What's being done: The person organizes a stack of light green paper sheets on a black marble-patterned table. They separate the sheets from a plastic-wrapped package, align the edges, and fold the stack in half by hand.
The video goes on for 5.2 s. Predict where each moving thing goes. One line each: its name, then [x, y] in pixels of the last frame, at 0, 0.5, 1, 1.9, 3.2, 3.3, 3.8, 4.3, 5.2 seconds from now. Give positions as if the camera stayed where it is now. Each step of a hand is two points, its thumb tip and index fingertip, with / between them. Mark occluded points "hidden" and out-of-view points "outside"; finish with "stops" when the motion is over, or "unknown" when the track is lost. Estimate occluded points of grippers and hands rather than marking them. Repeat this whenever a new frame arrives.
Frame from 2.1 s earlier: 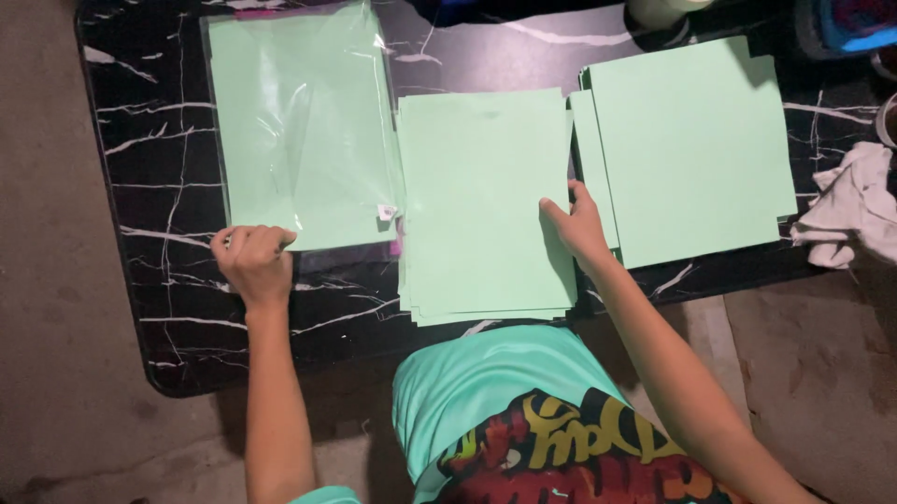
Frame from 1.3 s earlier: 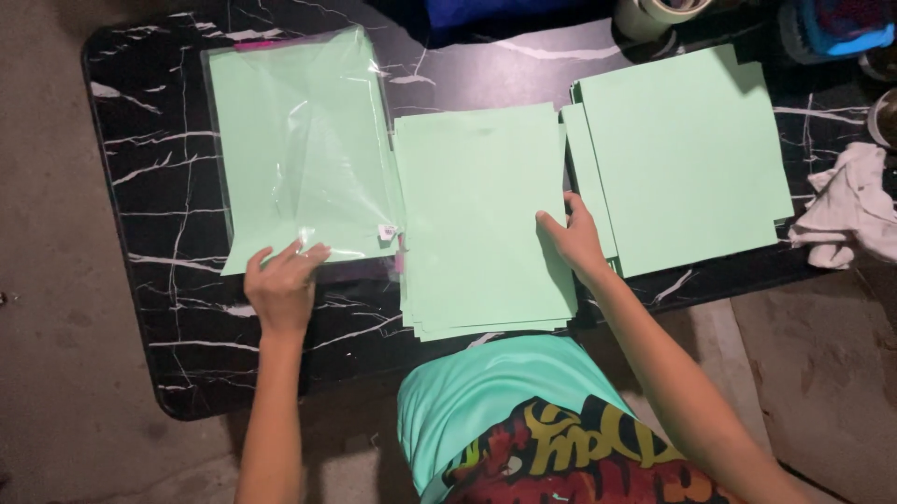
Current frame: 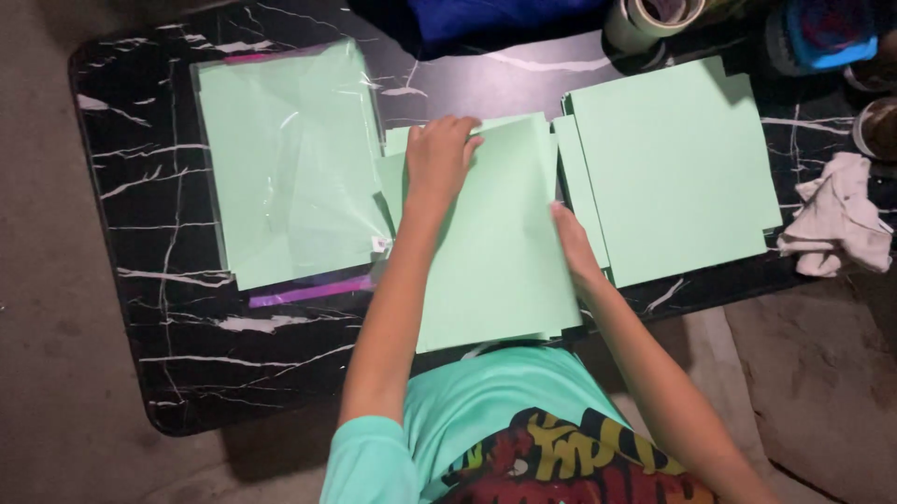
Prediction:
stack of light green paper: [484, 231] [481, 231] [481, 231] [479, 229] [486, 210] [485, 214] [477, 235] [537, 200] [468, 113]
light green paper sheet: [479, 235] [484, 230] [484, 229] [483, 226] [485, 207] hidden hidden hidden hidden
light green paper sheet: hidden hidden [295, 167] [295, 179] [460, 302] [459, 272] [475, 232] hidden hidden
left hand: [480, 140]/[475, 126] [293, 301]/[288, 281] [328, 262]/[324, 258] [343, 283]/[335, 278] [435, 286]/[446, 269] [489, 152]/[487, 133] [393, 187]/[363, 151] [294, 251]/[328, 228] [397, 161]/[379, 144]
right hand: [558, 204]/[539, 213] [531, 229]/[545, 212] [529, 230]/[542, 217] [534, 224]/[543, 214] [541, 228]/[543, 218] [543, 226]/[540, 215] [519, 235]/[535, 216] [596, 232]/[594, 223] [521, 176]/[527, 157]

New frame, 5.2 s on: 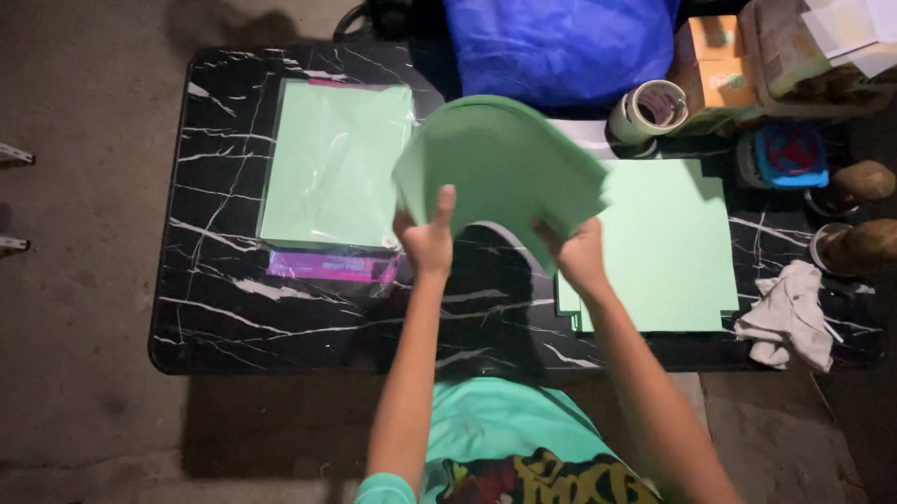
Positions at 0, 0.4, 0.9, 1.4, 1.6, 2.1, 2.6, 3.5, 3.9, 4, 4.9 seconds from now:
stack of light green paper: [500, 171] [501, 213] [492, 198] [496, 211] [498, 203] [507, 213] [501, 228] [505, 219] [510, 206] [514, 190] [511, 215]
left hand: [443, 192]/[431, 182] [419, 190]/[408, 175] [408, 171]/[408, 184] [426, 172]/[418, 167] [426, 167]/[416, 151] [447, 197]/[420, 179] [438, 201]/[400, 174] [440, 211]/[424, 188] [417, 223]/[418, 170] [449, 218]/[449, 190] [433, 173]/[431, 168]
right hand: [532, 222]/[538, 213] [577, 218]/[584, 202] [605, 174]/[600, 183] [550, 209]/[552, 196] [548, 209]/[550, 196] [543, 216]/[541, 217] [558, 235]/[563, 230] [551, 234]/[573, 210] [592, 227]/[598, 191] [572, 223]/[583, 196] [601, 215]/[590, 194]

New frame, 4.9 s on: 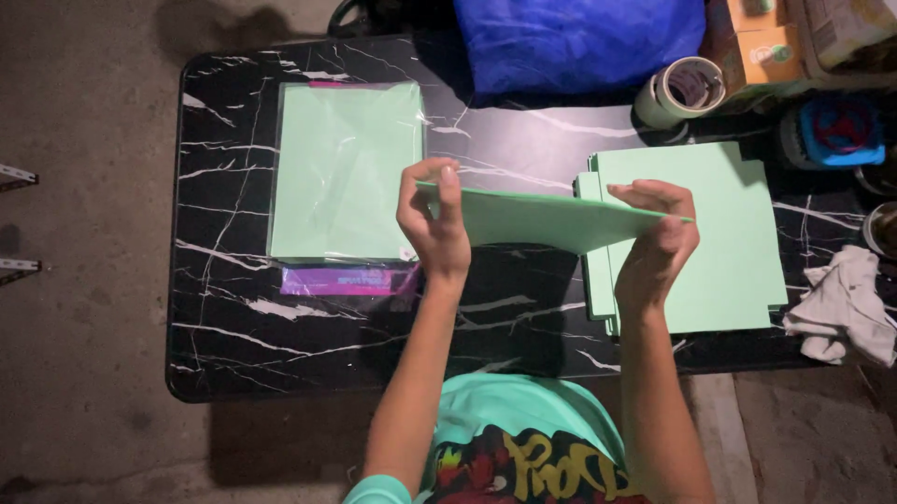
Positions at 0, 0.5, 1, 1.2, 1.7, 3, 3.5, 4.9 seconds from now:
stack of light green paper: [547, 218] [549, 213] [545, 187] [542, 182] [546, 175] [505, 176] [518, 225] [492, 273]
left hand: [451, 175]/[447, 164] [433, 178]/[456, 159] [467, 173]/[477, 160] [465, 172]/[477, 163] [488, 189]/[473, 166] [487, 250]/[481, 247] [462, 253]/[455, 249] [454, 249]/[426, 236]
right hand: [660, 217]/[639, 186] [689, 198]/[640, 182] [653, 195]/[618, 185] [595, 186]/[599, 170] [584, 199]/[587, 188] [534, 257]/[532, 243] [569, 306]/[569, 306] [539, 237]/[554, 216]

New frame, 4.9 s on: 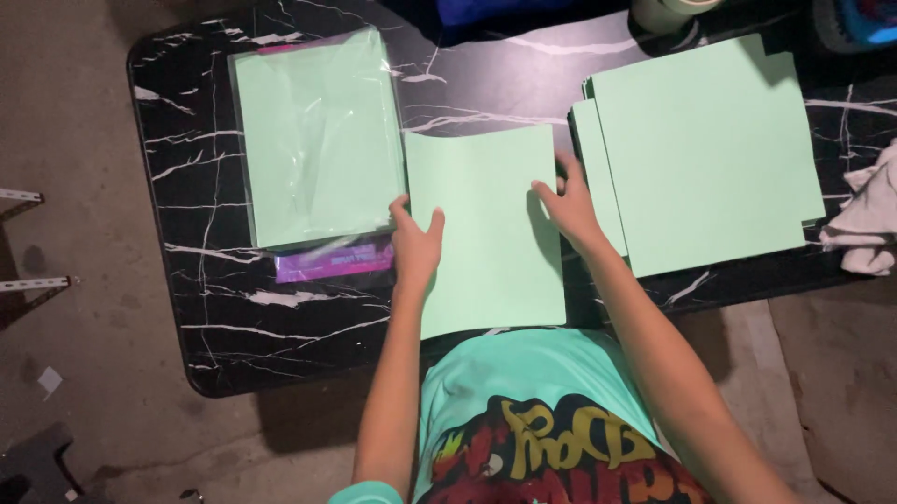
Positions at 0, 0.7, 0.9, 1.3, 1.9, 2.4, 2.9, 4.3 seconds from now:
left hand: [440, 211]/[409, 200] [445, 203]/[403, 172] [440, 207]/[404, 177] [417, 203]/[412, 200] [418, 223]/[429, 209] [448, 217]/[448, 200] [454, 212]/[452, 195] [435, 208]/[424, 179]
right hand: [533, 183]/[549, 154] [527, 187]/[544, 150] [525, 195]/[548, 145] [523, 202]/[561, 141] [527, 192]/[575, 142] [535, 187]/[554, 144] [524, 192]/[526, 162] [498, 194]/[484, 188]

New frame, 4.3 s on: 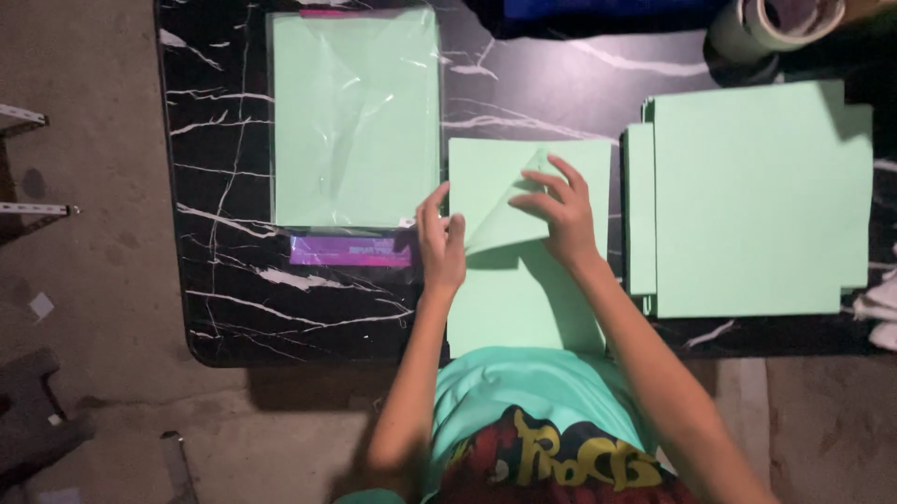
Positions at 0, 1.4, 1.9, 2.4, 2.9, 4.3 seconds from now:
left hand: [465, 215]/[458, 183] [462, 207]/[456, 202] [449, 201]/[453, 198] [458, 191]/[453, 179] [459, 208]/[461, 187] [475, 216]/[477, 192]

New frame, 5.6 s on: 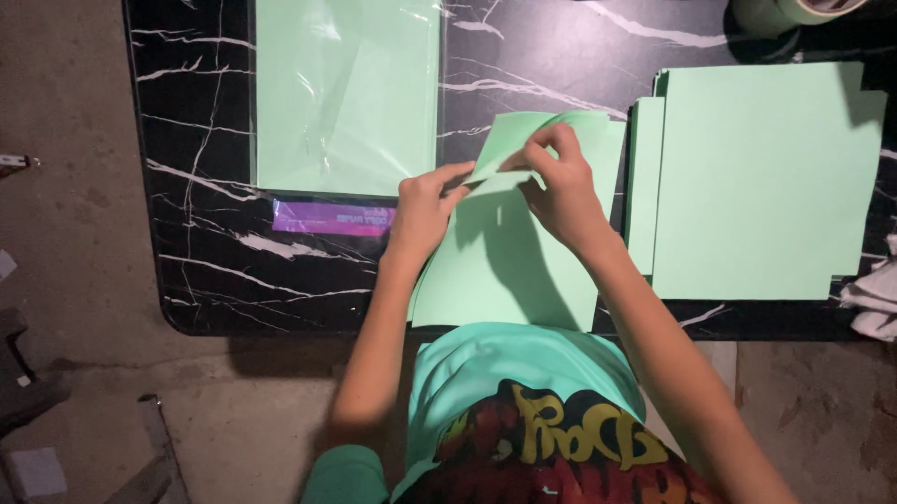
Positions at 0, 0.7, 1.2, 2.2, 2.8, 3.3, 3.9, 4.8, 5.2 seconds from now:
left hand: [466, 186]/[471, 159] [470, 183]/[472, 169] [476, 182]/[461, 170] [479, 179]/[470, 173] [484, 167]/[486, 164] [484, 178]/[480, 174] [492, 171]/[474, 156] [494, 167]/[478, 153] [482, 170]/[488, 150]
right hand: [527, 185]/[511, 162] [525, 180]/[508, 127] [541, 192]/[527, 175] [541, 195]/[526, 169] [545, 198]/[530, 178] [524, 182]/[510, 130] [538, 201]/[532, 183] [536, 207]/[530, 191] [530, 193]/[520, 133]

